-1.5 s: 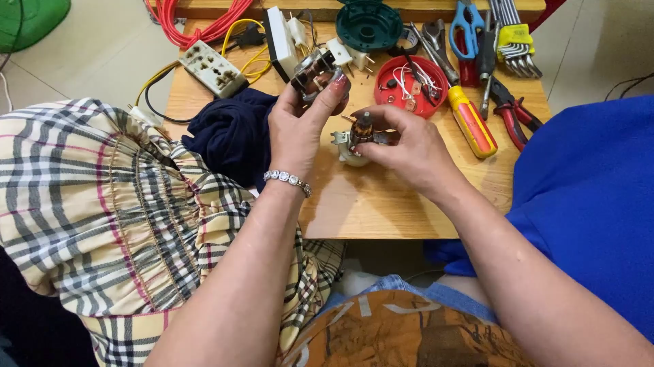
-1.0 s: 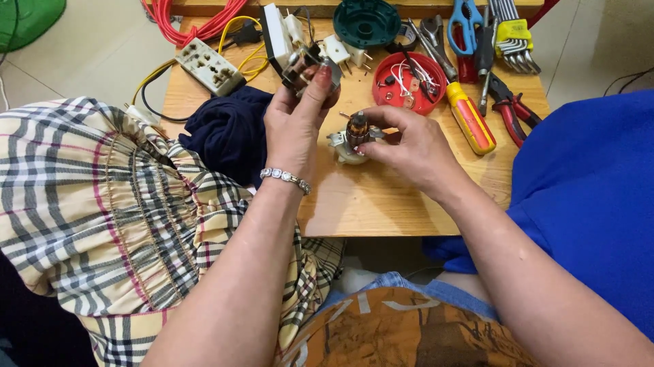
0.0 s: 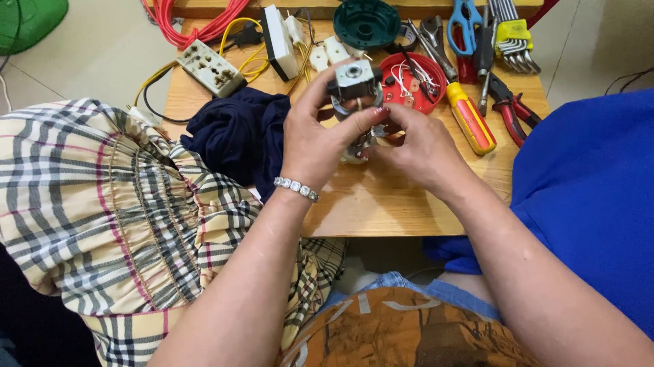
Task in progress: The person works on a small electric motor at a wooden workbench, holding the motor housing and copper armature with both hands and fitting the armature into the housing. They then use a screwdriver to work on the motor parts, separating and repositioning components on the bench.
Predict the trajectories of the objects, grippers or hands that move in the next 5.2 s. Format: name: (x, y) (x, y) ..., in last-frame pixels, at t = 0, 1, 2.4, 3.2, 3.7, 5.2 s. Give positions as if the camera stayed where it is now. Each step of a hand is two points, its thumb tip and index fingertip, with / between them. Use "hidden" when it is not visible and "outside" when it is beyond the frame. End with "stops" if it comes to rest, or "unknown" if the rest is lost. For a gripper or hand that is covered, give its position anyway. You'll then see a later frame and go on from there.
metal motor housing with copper coils: (356, 88) (359, 116) (362, 121) (363, 125) (363, 127) (369, 117)
copper armature with white plastic base: (357, 146) (359, 150) (363, 158) hidden hidden (356, 149)
left hand: (377, 119)/(351, 67) (383, 140)/(357, 89) (380, 147)/(351, 103) (382, 153)/(355, 107) (381, 160)/(351, 107) (374, 165)/(348, 127)
right hand: (369, 152)/(371, 122) (369, 152)/(372, 109) (374, 167)/(375, 109) (379, 167)/(374, 124) (374, 170)/(373, 122) (360, 145)/(369, 82)

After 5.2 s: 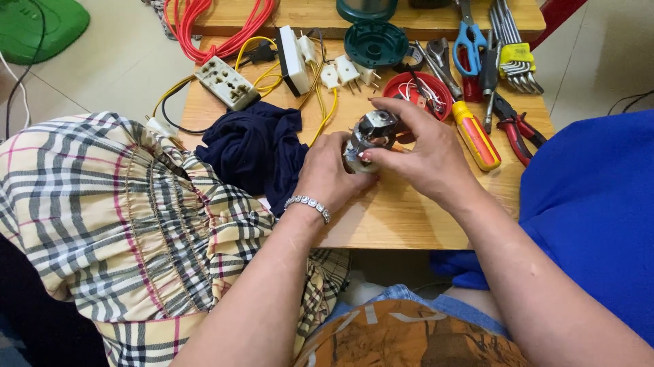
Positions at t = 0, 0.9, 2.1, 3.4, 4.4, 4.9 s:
metal motor housing with copper coils: (374, 134) (390, 116) (399, 104) (388, 129) (382, 142) (379, 140)
copper armature with white plastic base: (360, 162) (371, 150) (381, 144) (371, 159) (368, 166) (367, 167)
left hand: (378, 179)/(352, 141) (389, 172)/(367, 135) (389, 168)/(383, 138) (381, 182)/(377, 131) (375, 186)/(364, 138) (375, 171)/(363, 124)
right hand: (365, 160)/(374, 100) (398, 113)/(402, 80) (396, 141)/(407, 65) (393, 165)/(385, 111) (386, 178)/(379, 124) (387, 178)/(381, 121)

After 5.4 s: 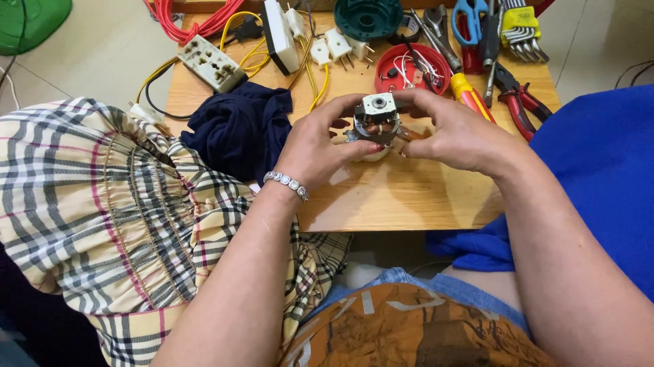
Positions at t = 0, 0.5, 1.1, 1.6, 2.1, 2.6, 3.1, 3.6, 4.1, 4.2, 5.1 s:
left hand: (380, 147)/(365, 93) (382, 149)/(366, 93) (379, 153)/(361, 100) (350, 96)/(354, 92) (361, 111)/(358, 101) (358, 113)/(355, 97) (369, 105)/(358, 90) (368, 107)/(355, 89) (393, 175)/(361, 103) (388, 178)/(360, 113) (378, 167)/(361, 128)
right hand: (410, 154)/(394, 102) (405, 151)/(398, 102) (405, 149)/(402, 111) (415, 94)/(403, 73) (401, 105)/(389, 85) (402, 107)/(389, 81) (395, 97)/(380, 74) (395, 102)/(382, 75) (434, 66)/(405, 65) (433, 68)/(406, 60) (413, 151)/(406, 118)

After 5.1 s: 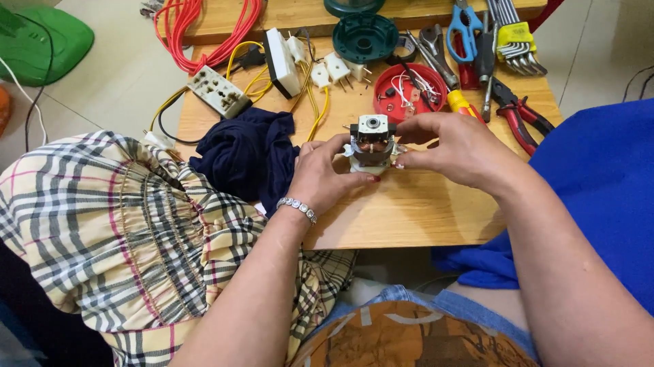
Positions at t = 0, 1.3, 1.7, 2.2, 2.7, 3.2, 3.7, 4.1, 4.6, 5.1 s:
copper armature with white plastic base: (369, 165) (366, 166) (363, 166) (360, 163) (360, 166) stops
left hand: (375, 181)/(358, 144) (375, 180)/(359, 143) (375, 182)/(359, 136) (374, 174)/(362, 144) (378, 183)/(363, 142) (378, 180)/(360, 145) (378, 182)/(358, 138) (380, 183)/(356, 129) (380, 182)/(356, 131) (383, 183)/(360, 124)
right hand: (406, 166)/(399, 134) (378, 167)/(375, 116) (376, 168)/(373, 99) (371, 179)/(366, 111) (385, 171)/(391, 127) (384, 166)/(390, 129) (378, 166)/(382, 122) (370, 166)/(373, 106) (374, 167)/(377, 106) (370, 172)/(373, 110)

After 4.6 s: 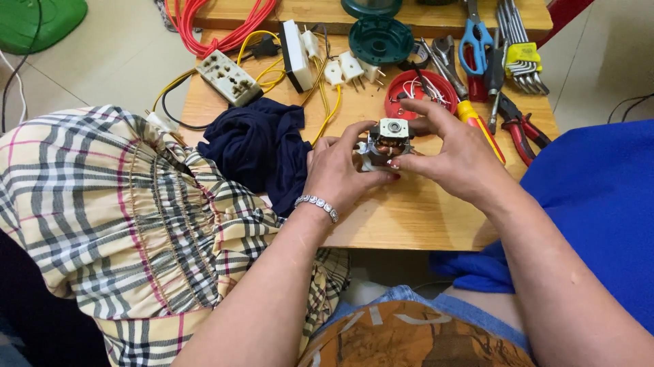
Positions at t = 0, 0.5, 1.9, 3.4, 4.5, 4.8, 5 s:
metal motor housing with copper coils: (389, 141) (389, 141) (388, 134) (400, 127) (392, 132) stops
copper armature with white plastic base: (376, 163) (375, 164) (377, 157) (381, 151) (377, 155) stops
left hand: (396, 181)/(374, 128) (401, 182)/(381, 120) (392, 168)/(374, 117) (394, 171)/(376, 131) (391, 175)/(374, 127) stops
right hand: (396, 164)/(402, 104) (392, 169)/(398, 108) (392, 161)/(401, 98) (405, 155)/(409, 110) (399, 169)/(403, 104) (406, 172)/(409, 114) (411, 167)/(409, 117)

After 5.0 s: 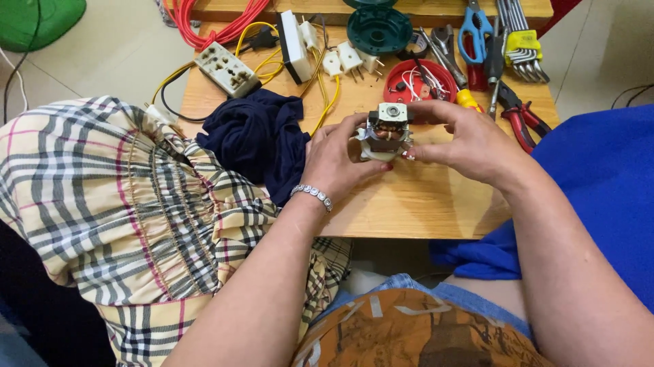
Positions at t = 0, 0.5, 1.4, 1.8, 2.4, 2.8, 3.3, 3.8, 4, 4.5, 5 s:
metal motor housing with copper coils: (388, 126) (391, 128) (389, 113) stops
copper armature with white plastic base: (378, 151) (386, 156) (391, 148) stops
left hand: (387, 171)/(371, 120) (394, 151)/(378, 106) (390, 144)/(372, 106) stops
right hand: (410, 159)/(408, 109) (411, 162)/(406, 136) (409, 167)/(406, 152) stops

